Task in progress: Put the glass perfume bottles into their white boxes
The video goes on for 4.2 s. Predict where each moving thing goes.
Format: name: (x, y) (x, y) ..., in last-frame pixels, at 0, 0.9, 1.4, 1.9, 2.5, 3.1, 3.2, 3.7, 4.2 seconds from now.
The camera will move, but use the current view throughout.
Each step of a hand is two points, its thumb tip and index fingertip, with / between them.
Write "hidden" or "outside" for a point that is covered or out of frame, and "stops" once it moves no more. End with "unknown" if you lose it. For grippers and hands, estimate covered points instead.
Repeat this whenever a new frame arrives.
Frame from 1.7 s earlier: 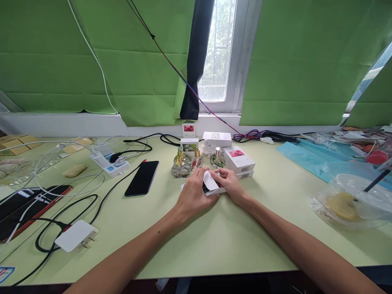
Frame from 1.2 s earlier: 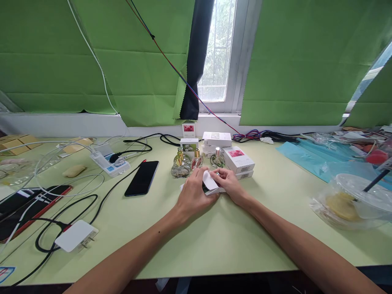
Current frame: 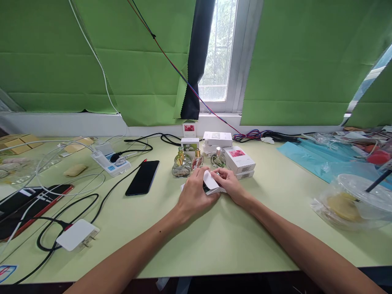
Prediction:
glass perfume bottle with silver cap: (218, 181) (218, 179) (217, 174) stops
right hand: (209, 172)/(210, 177) (213, 168)/(211, 173) (217, 163)/(214, 169) (219, 160)/(214, 168) (218, 161)/(216, 172) stops

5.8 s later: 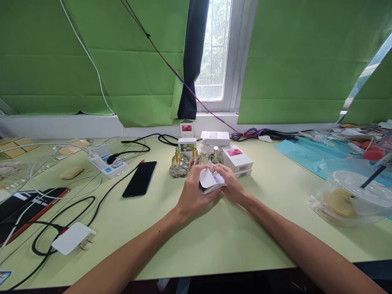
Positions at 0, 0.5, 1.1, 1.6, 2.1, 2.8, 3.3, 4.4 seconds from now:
glass perfume bottle with silver cap: (214, 173) hidden hidden hidden hidden (213, 172) (212, 170) (206, 170)
left hand: (219, 189)/(211, 170) (218, 189)/(211, 170) (218, 189)/(212, 170) (218, 188)/(211, 170) (218, 188)/(210, 170) (221, 186)/(211, 166) (216, 182)/(214, 166) (208, 178)/(211, 166)
right hand: (212, 166)/(213, 172) (212, 165)/(212, 172) (210, 167)/(211, 172) (209, 169)/(211, 172) (209, 168)/(211, 172) (215, 167)/(215, 165) (219, 165)/(220, 162) (215, 168)/(215, 167)

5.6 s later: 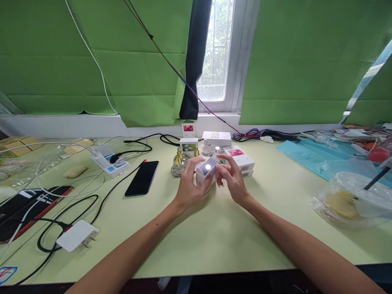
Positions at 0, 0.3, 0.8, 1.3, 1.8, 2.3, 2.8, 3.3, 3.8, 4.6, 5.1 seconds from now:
left hand: (212, 175)/(208, 162) (210, 173)/(204, 164) (208, 172)/(203, 164) (207, 172)/(203, 163) (206, 171)/(203, 164) (198, 171)/(203, 165) (194, 170)/(203, 165) (200, 171)/(203, 163) (201, 172)/(198, 158) (201, 172)/(201, 157) (202, 173)/(204, 163)
right hand: (218, 165)/(216, 158) (219, 164)/(217, 160) (218, 166)/(219, 159) (216, 170)/(217, 162) (213, 172)/(213, 165) (213, 173)/(212, 167) (213, 173)/(212, 166) (213, 173)/(212, 166) (215, 170)/(218, 158) (215, 172)/(210, 162) (215, 177)/(209, 163)

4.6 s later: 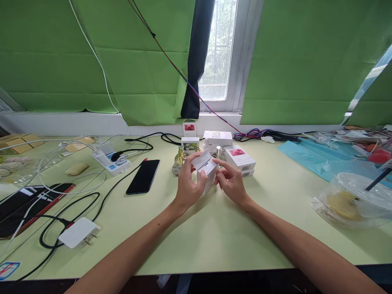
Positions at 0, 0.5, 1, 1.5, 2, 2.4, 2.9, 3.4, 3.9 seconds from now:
left hand: (203, 171)/(202, 156) (203, 172)/(205, 162) (205, 172)/(210, 164) (204, 173)/(212, 166) (211, 174)/(212, 166) (209, 171)/(212, 163) (208, 171)/(213, 164) (209, 172)/(213, 167) (210, 172)/(213, 169)

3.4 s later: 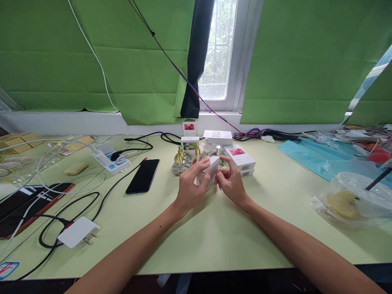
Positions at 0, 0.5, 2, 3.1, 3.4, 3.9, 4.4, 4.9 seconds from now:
left hand: (209, 171)/(213, 166) (209, 172)/(213, 169) (211, 172)/(212, 173) (211, 172)/(213, 173) (211, 171)/(212, 174) (211, 171)/(212, 169) (204, 169)/(211, 164) (201, 168)/(206, 162)
right hand: (216, 172)/(218, 160) (216, 173)/(218, 160) (218, 169)/(217, 161) (218, 170)/(212, 159) (216, 171)/(211, 160) (216, 171)/(211, 158) (220, 164)/(214, 154) (210, 171)/(214, 155)

